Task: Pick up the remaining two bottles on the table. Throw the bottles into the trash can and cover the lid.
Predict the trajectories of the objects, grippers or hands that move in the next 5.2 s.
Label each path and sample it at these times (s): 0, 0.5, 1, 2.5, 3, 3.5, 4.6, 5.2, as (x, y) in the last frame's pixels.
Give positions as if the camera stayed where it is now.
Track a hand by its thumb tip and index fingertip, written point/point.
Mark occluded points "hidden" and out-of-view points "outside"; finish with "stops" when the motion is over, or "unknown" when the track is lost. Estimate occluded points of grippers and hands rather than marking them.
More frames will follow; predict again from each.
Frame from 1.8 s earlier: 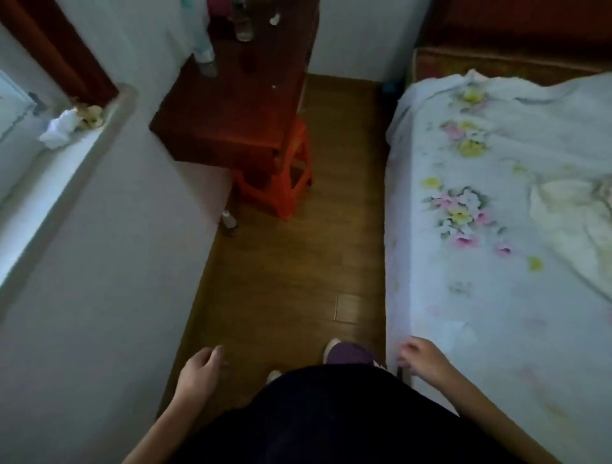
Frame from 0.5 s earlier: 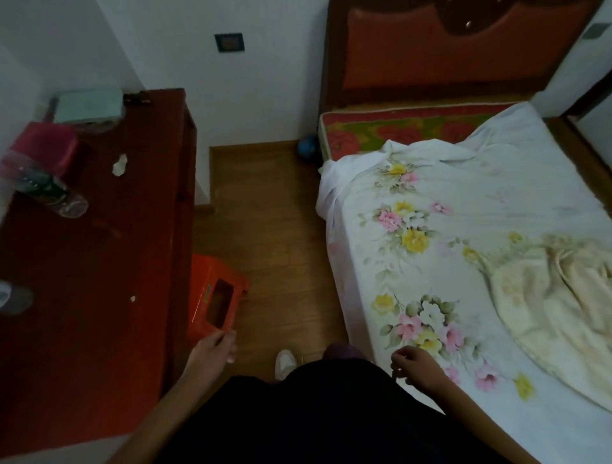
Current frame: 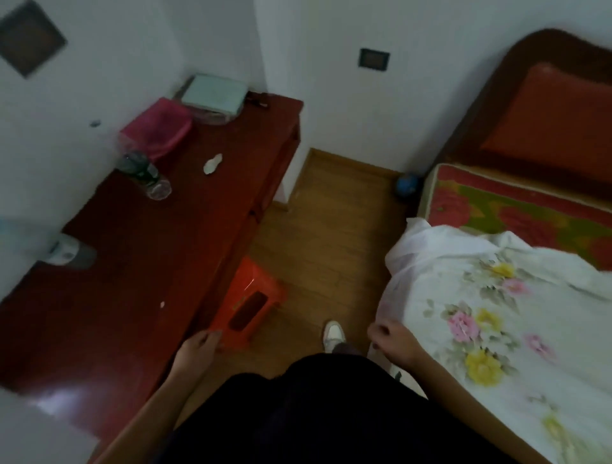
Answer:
clear bottle with blue cap: (46, 246) (46, 246) (46, 246) (31, 404) outside outside outside hidden
green-label bottle with white cap: (138, 167) (138, 167) (138, 167) (138, 248) outside outside outside outside
left hand: (218, 332)/(225, 344) (133, 333)/(145, 332) (47, 247)/(7, 265) (44, 380)/(22, 408) outside outside outside unknown
right hand: (368, 334)/(369, 340) (250, 236)/(251, 236) (133, 173)/(151, 150) (112, 248)/(104, 234) outside outside outside unknown

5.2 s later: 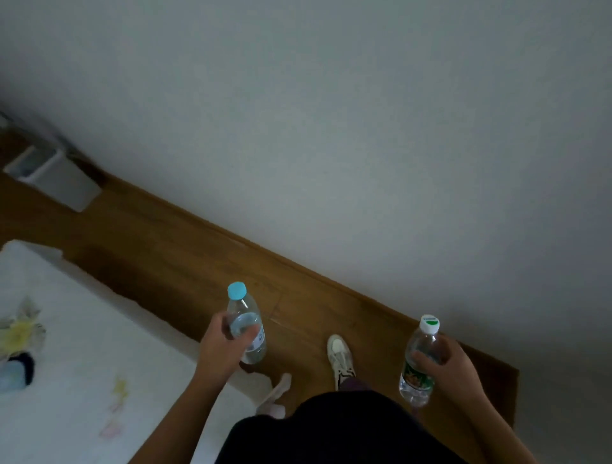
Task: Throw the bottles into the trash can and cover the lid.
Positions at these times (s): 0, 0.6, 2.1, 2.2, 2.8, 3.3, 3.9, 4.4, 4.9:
clear bottle with blue cap: (246, 324) (119, 340) outside outside outside outside outside outside outside
green-label bottle with white cap: (422, 363) (227, 205) outside outside outside outside outside outside (15, 140)
left hand: (258, 331)/(242, 318) (128, 331)/(108, 348) outside outside outside outside outside outside outside
right hand: (410, 358)/(425, 344) (216, 206)/(220, 191) outside outside outside outside outside outside (9, 140)/(25, 142)

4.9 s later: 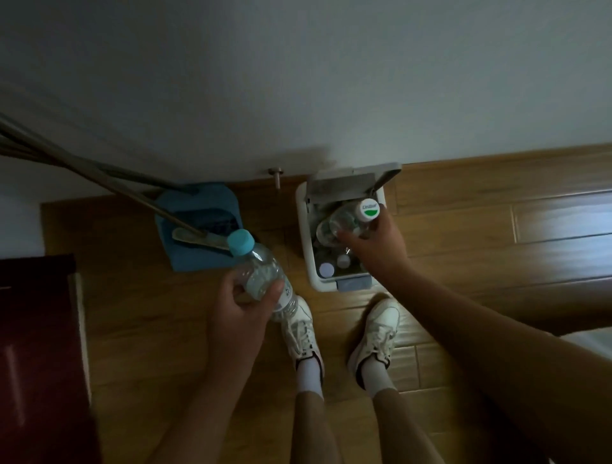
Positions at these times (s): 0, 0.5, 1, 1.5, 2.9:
clear bottle with blue cap: (263, 277) (272, 255) (328, 233) (351, 220) hidden
green-label bottle with white cap: (346, 224) (330, 219) (330, 219) hidden hidden
gray trash can lid: (350, 183) (350, 183) (350, 183) (350, 183) (345, 230)
left hand: (280, 286)/(256, 269) (287, 264)/(261, 238) (345, 243)/(314, 215) (353, 243)/(331, 205) (265, 343)/(266, 347)
right hand: (338, 232)/(357, 211) (333, 232)/(342, 215) (397, 279)/(396, 265) (388, 276)/(387, 264) (347, 306)/(348, 270)

